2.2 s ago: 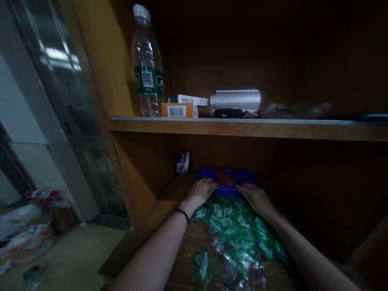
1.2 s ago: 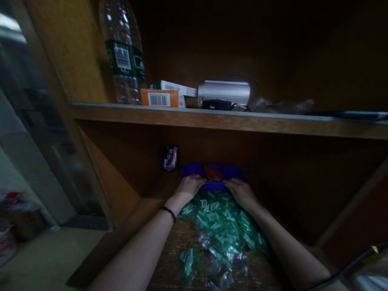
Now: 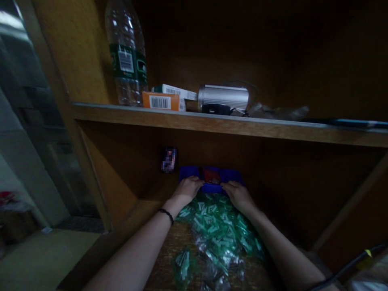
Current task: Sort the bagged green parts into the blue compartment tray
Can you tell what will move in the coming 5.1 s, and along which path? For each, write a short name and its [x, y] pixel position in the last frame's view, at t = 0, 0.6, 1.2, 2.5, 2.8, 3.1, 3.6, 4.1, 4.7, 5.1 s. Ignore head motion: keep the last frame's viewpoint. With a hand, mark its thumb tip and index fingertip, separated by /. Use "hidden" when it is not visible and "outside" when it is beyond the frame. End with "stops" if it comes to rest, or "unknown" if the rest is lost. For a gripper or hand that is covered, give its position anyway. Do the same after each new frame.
small blue plastic bin: [231, 175] [230, 175] [235, 176] [237, 177] [234, 175] [231, 175] [239, 177] [235, 176] [232, 176] [232, 175]

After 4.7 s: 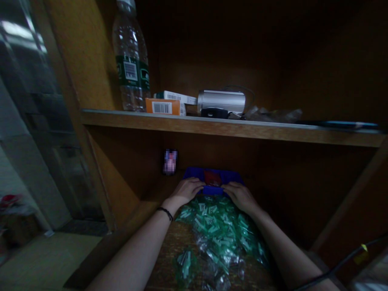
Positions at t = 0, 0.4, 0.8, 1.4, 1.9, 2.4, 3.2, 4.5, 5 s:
small bag of green parts: hidden hidden hidden hidden hidden [206, 198] [196, 173] [193, 180] [193, 180]
left hand: [204, 187]/[207, 186] [205, 187]/[208, 186] [204, 186]/[208, 186] [204, 186]/[207, 186] [192, 177]/[194, 174] [201, 191]/[205, 187] [193, 177]/[196, 178] [205, 201]/[210, 197] [207, 199]/[213, 198]
right hand: [225, 190]/[219, 188] [225, 188]/[220, 187] [225, 188]/[220, 187] [225, 188]/[219, 187] [228, 190]/[228, 194] [224, 196]/[227, 199] [227, 191]/[223, 187] [223, 201]/[219, 198] [223, 201]/[217, 198]

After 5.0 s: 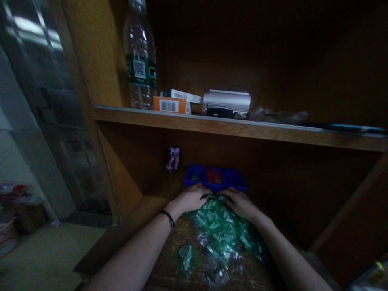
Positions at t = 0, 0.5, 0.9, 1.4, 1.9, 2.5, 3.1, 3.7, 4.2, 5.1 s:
small bag of green parts: [213, 199] [197, 174] hidden hidden hidden hidden hidden hidden hidden hidden
small bag of green parts: hidden hidden [219, 194] [218, 186] [197, 177] [197, 177] hidden hidden hidden hidden
small bag of green parts: hidden hidden hidden hidden hidden [207, 199] [196, 177] [196, 177] hidden hidden
small bag of green parts: hidden hidden hidden hidden hidden hidden hidden [206, 201] [198, 177] [196, 177]
left hand: [208, 197]/[214, 197] [193, 174]/[196, 168] [213, 194]/[215, 194] [215, 192]/[218, 192] [195, 179]/[198, 176] [212, 201]/[215, 200] [191, 177]/[193, 166] [209, 207]/[212, 193] [195, 181]/[199, 175] [205, 202]/[209, 194]
right hand: [224, 200]/[218, 197] [227, 199]/[225, 201] [227, 192]/[225, 196] [229, 190]/[224, 188] [224, 200]/[219, 196] [225, 200]/[218, 197] [227, 197]/[219, 192] [226, 198]/[219, 192] [229, 198]/[222, 192] [230, 198]/[222, 195]

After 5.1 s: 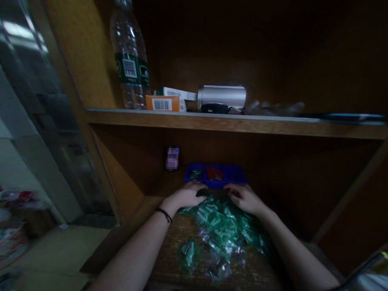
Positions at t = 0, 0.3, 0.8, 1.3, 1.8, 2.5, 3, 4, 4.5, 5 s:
small bag of green parts: [203, 194] [202, 195] [200, 183] [197, 171] [196, 172] hidden hidden hidden hidden hidden
small bag of green parts: hidden hidden hidden hidden [207, 196] [198, 177] hidden hidden hidden hidden
small bag of green parts: hidden hidden hidden hidden hidden hidden hidden [216, 196] [198, 174] hidden
left hand: [207, 198]/[210, 191] [201, 197]/[207, 193] [201, 185]/[206, 184] [192, 171]/[197, 168] [210, 200]/[214, 193] [200, 178]/[205, 175] [207, 191]/[213, 187] [217, 201]/[220, 193] [195, 178]/[200, 174] [213, 195]/[220, 194]
right hand: [231, 193]/[223, 190] [231, 194]/[223, 191] [230, 194]/[223, 191] [230, 195]/[223, 191] [230, 195]/[223, 192] [231, 195]/[224, 192] [231, 195]/[225, 193] [224, 198]/[220, 194] [234, 195]/[229, 192] [232, 197]/[230, 191]

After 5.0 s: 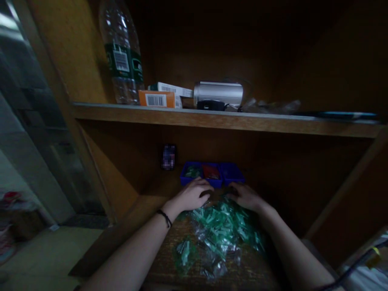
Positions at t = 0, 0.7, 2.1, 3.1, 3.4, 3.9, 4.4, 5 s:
small clear bag of parts: hidden hidden [231, 196] [231, 178] [229, 175] [229, 175] hidden hidden
small clear bag of parts: hidden hidden hidden hidden [204, 200] [204, 200] [210, 192] [212, 195]
left hand: [209, 194]/[216, 193] [216, 195]/[221, 189] [210, 203]/[217, 199] [207, 203]/[208, 197] [205, 202]/[208, 199] [206, 204]/[208, 202] [210, 191]/[213, 192] [211, 192]/[217, 193]
right hand: [228, 196]/[226, 190] [222, 187]/[220, 189] [232, 201]/[229, 197] [236, 180]/[231, 179] [232, 185]/[225, 184] [226, 189]/[221, 190] [220, 197]/[212, 194] [218, 197]/[213, 200]

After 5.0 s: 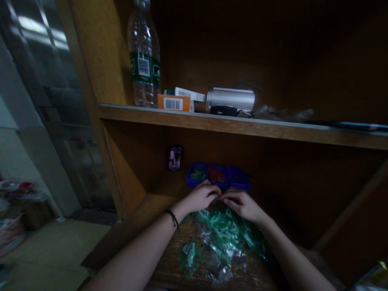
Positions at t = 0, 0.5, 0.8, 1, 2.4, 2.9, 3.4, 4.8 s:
small clear bag of parts: [219, 197] [237, 180] [236, 178] [236, 178] hidden hidden hidden hidden
small bag of green parts: hidden hidden hidden hidden [225, 195] [201, 175] [198, 173] hidden
left hand: [218, 195]/[223, 196] [214, 184]/[215, 182] [215, 186]/[219, 182] [217, 189]/[221, 183] [222, 204]/[226, 202] [204, 181]/[203, 165] [218, 206]/[221, 202] [216, 205]/[216, 197]
right hand: [224, 200]/[220, 203] [240, 186]/[235, 180] [217, 203]/[211, 201] [215, 204]/[210, 205] [230, 189]/[225, 190] [229, 192]/[224, 189] [234, 202]/[226, 199] [234, 202]/[228, 202]

